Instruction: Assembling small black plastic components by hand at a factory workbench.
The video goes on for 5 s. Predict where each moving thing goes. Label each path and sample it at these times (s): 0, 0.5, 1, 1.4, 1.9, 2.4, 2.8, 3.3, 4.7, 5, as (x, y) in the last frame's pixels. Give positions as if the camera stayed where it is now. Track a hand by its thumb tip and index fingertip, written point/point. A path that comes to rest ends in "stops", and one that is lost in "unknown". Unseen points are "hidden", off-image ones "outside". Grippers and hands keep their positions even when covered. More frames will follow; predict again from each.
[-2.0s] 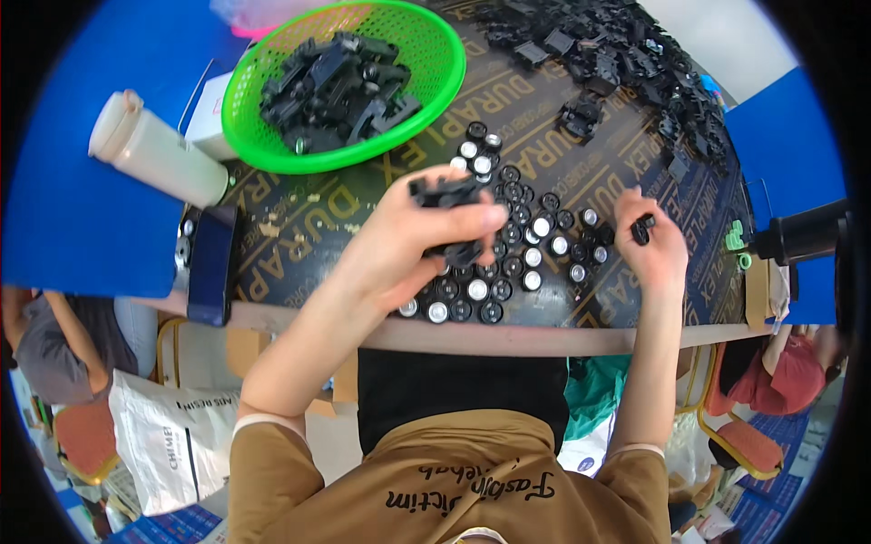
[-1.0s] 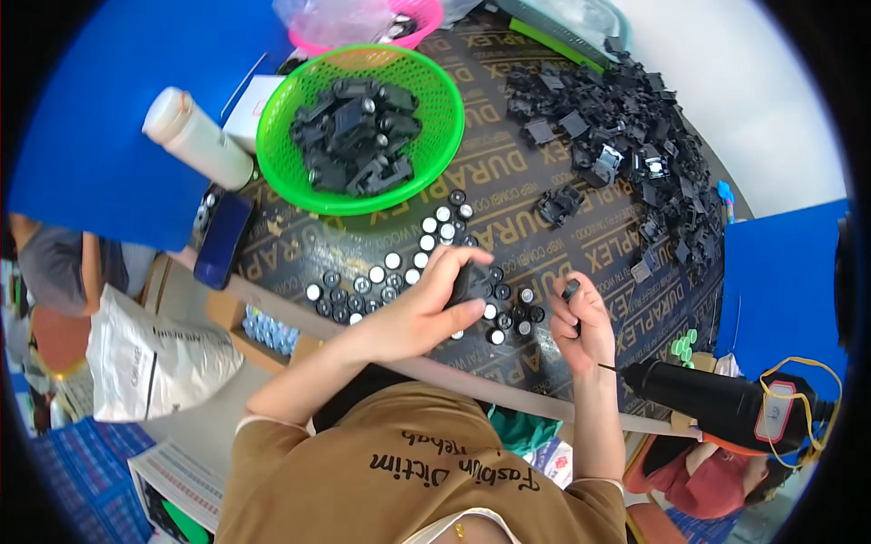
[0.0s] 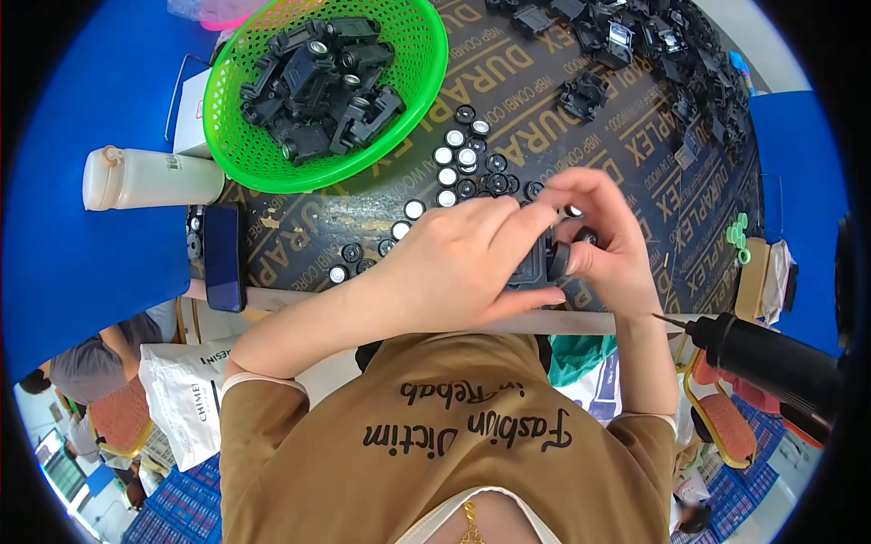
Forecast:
black plastic toy car chassis: (531, 261) (520, 245) (491, 166) (499, 172) (525, 203) (515, 218) (378, 28) stops
black plastic toy car chassis: hidden hidden hidden hidden hidden hidden hidden hidden (531, 186) (483, 230)
small black toy wheel: (585, 239) (565, 239) (581, 199) (550, 243) (531, 261) (524, 262) hidden hidden hidden hidden
left hand: (540, 296)/(550, 212) (541, 279)/(548, 214) (474, 139)/(512, 147) (477, 140)/(517, 153) (485, 165)/(529, 167) (481, 188)/(515, 173) (321, 167)/(297, 121) (373, 418)/(376, 412) (535, 176)/(525, 138) (484, 185)/(503, 173)
right hand: (551, 251)/(552, 180) (567, 254)/(558, 216) (594, 196)/(585, 173) (535, 245)/(540, 220) (517, 265)/(535, 243) (504, 267)/(552, 245) (543, 365)/(541, 352) (552, 416)/(546, 413) (537, 196)/(545, 149) (586, 214)/(608, 173)

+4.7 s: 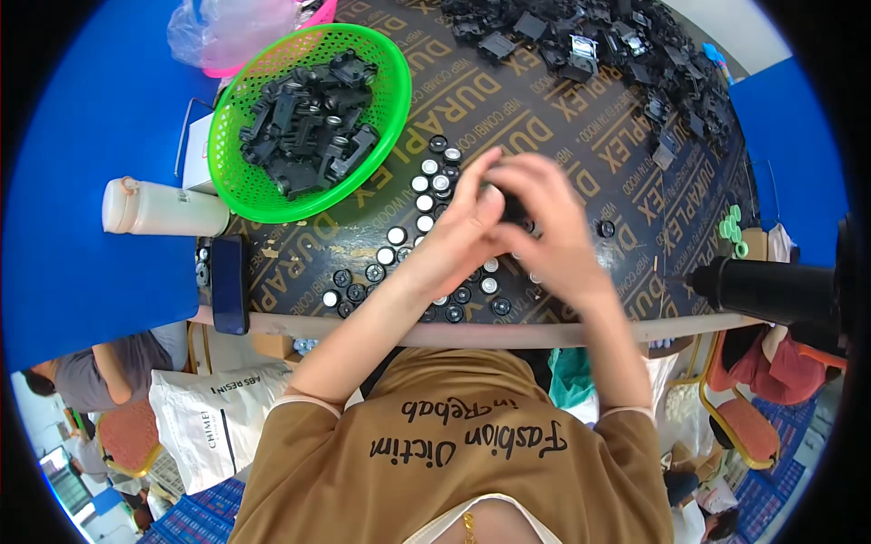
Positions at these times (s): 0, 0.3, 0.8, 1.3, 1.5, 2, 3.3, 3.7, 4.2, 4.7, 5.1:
black plastic toy car chassis: (501, 201) (459, 248) (458, 245) (485, 259) (490, 270) (502, 297) (497, 252) (498, 254) (356, 75) stops
black plastic toy car chassis: hidden (554, 202) hidden hidden hidden hidden (484, 308) (484, 308) (377, 265) (471, 245) (466, 250)
small black toy wheel: hidden hidden hidden (529, 258) (506, 271) (504, 291) (469, 216) (475, 220) hidden hidden hidden
left hand: (498, 189)/(494, 158) (453, 203)/(473, 191) (490, 266)/(489, 230) (502, 281)/(489, 229) (492, 285)/(489, 239) (493, 306)/(507, 252) (478, 209)/(495, 204) (504, 244)/(499, 211) (371, 162)/(423, 190) (472, 280)/(461, 214) (469, 271)/(473, 217)
right hand: (508, 211)/(510, 164) (556, 222)/(574, 180) (581, 253)/(580, 229) (533, 261)/(533, 238) (504, 282)/(510, 257) (509, 291)/(508, 246) (493, 286)/(497, 280) (495, 285)/(521, 273) (567, 270)/(564, 227) (564, 265)/(555, 236) (571, 251)/(569, 237)

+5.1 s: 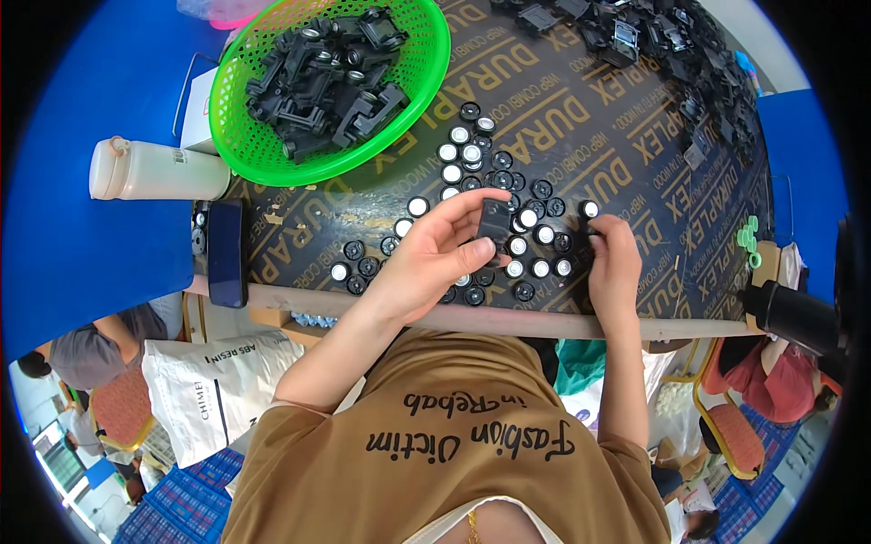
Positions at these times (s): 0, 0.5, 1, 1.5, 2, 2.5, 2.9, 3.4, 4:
black plastic toy car chassis: (494, 228) (505, 259) (519, 300) (494, 195) (519, 225) hidden hidden hidden hidden
bunch of black plastic chassis: hidden hidden hidden hidden hidden (606, 18) (608, 29) (583, 148) (577, 159)
small black toy wheel: (588, 228) (546, 265) (535, 299) (496, 167) (515, 182) hidden hidden hidden hidden
small black toy wheel: (588, 209) (588, 209) (588, 209) (590, 225) (524, 262) hidden hidden hidden hidden
left hand: (501, 253)/(504, 193) (519, 284)/(532, 225) (514, 315)/(535, 263) (476, 159)/(511, 166) (486, 179)/(520, 174) (456, 168)/(459, 121) (481, 192)/(501, 171) (463, 205)/(475, 192) (409, 183)/(422, 168)
right hand: (595, 238)/(595, 224) (550, 268)/(557, 229) (536, 296)/(528, 253) (580, 243)/(589, 215) (521, 259)/(541, 236) (552, 198)/(559, 166) (585, 42)/(600, 17) (576, 192)/(575, 136) outside

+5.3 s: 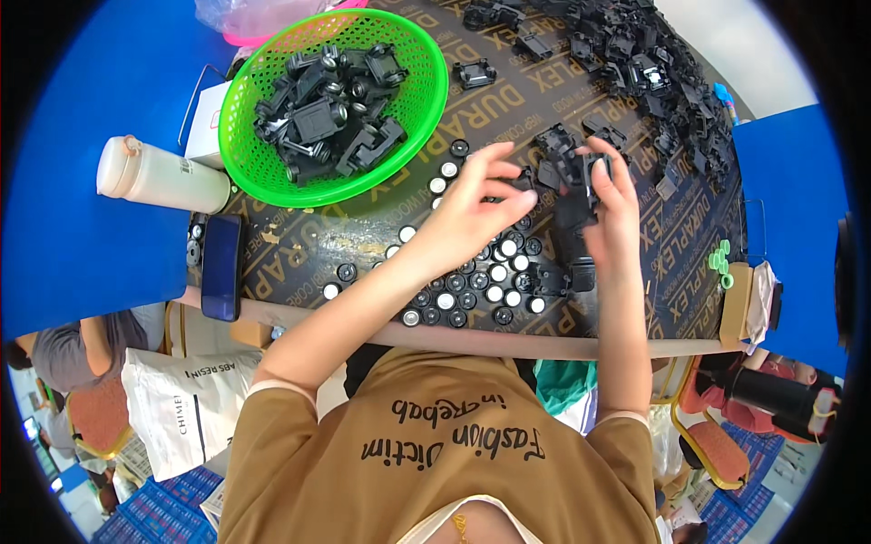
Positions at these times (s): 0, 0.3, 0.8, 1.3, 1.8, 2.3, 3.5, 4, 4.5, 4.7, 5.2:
black plastic toy car chassis: (520, 180) (489, 154) (403, 242) (413, 244) (460, 250) (479, 252) (479, 231) (492, 234) (505, 255) (500, 260) (388, 140)
black plastic toy car chassis: (588, 180) (558, 201) hidden hidden hidden hidden hidden hidden hidden hidden hidden
small black toy wheel: hidden hidden hidden hidden hidden (560, 250) (489, 206) hidden hidden hidden hidden
small black toy wheel: hidden hidden hidden hidden hidden hidden (546, 258) (510, 289) (506, 289) (499, 292) hidden
left hand: (529, 200)/(515, 157) (506, 152)/(504, 139) (405, 236)/(420, 203) (435, 269)/(434, 220) (475, 269)/(472, 217) (493, 279)/(494, 225) (467, 198)/(503, 201) (467, 195)/(499, 208) (476, 214)/(506, 212) (475, 226)/(500, 217) (423, 154)/(416, 112)
right hand: (601, 160)/(590, 141) (561, 184)/(556, 165) (559, 271)/(554, 260) (584, 265)/(580, 257) (539, 244)/(529, 218) (569, 241)/(546, 226) (535, 265)/(532, 243) (506, 291)/(511, 277) (505, 286)/(519, 268) (499, 288)/(516, 277) (535, 271)/(533, 247)

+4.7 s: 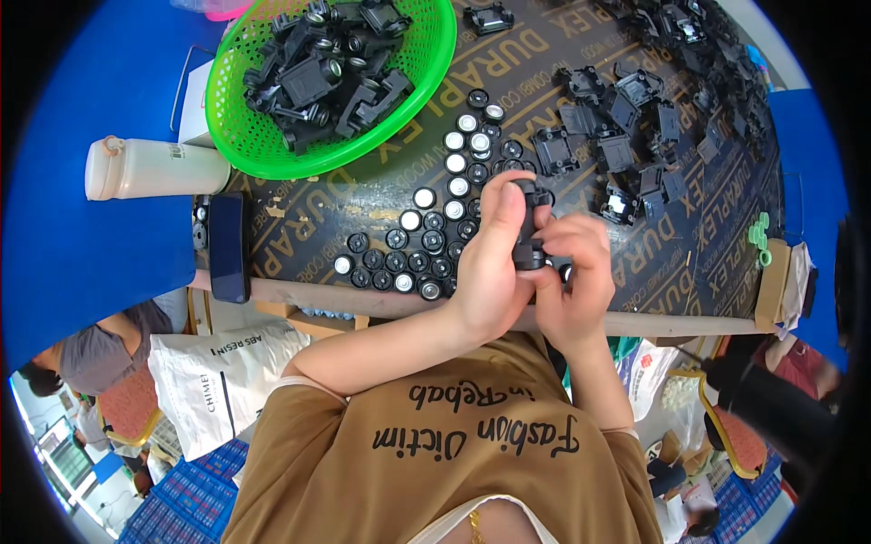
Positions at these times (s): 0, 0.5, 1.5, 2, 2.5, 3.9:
black plastic toy car chassis: (529, 226) (383, 91) hidden hidden hidden hidden
black plastic toy car chassis: (554, 151) (554, 151) (555, 154) (512, 227) (539, 270) (524, 217)
small black toy wheel: hidden hidden (595, 216) (573, 233) (552, 262) (522, 177)
left hand: (499, 186)/(527, 175) (428, 104)/(415, 55) (559, 163)/(567, 121) (534, 268)/(540, 199) (526, 289)/(554, 233) (489, 175)/(529, 167)
right hand: (528, 258)/(547, 246) (569, 236)/(566, 210) (601, 216)/(592, 188) (596, 225)/(572, 211) (556, 252)/(541, 251) (524, 251)/(542, 217)

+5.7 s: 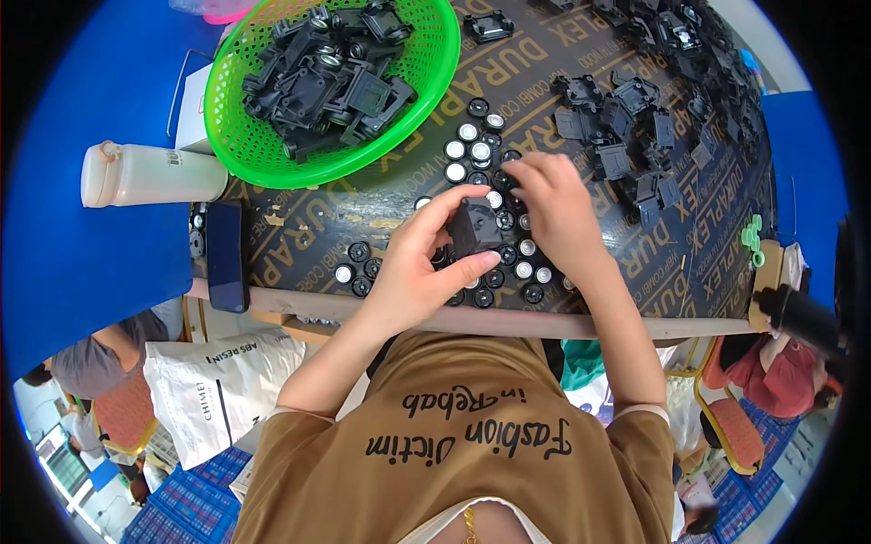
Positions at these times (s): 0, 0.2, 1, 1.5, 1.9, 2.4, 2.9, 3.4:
black plastic toy car chassis: (474, 228) (491, 230) (527, 264) (538, 242) (502, 193) (511, 200) (520, 233) (314, 87)
small black toy wheel: hidden (560, 201) (550, 269) (552, 244) (505, 161) hidden hidden hidden
small black toy wheel: hidden hidden (571, 250) (577, 232) (580, 221) (523, 257) (522, 268) hidden
left hand: (495, 262)/(487, 197) (512, 263)/(510, 195) (525, 294)/(549, 232) (542, 271)/(555, 194) (475, 152)/(514, 164) (482, 163)/(524, 179) (484, 193)/(516, 183) (340, 75)/(312, 21)
right hand: (530, 191)/(516, 164) (580, 193)/(554, 180) (551, 267)/(547, 236) (562, 239)/(550, 217) (570, 229)/(564, 201) (526, 266)/(529, 246) (522, 263)/(535, 236) (590, 128)/(587, 100)

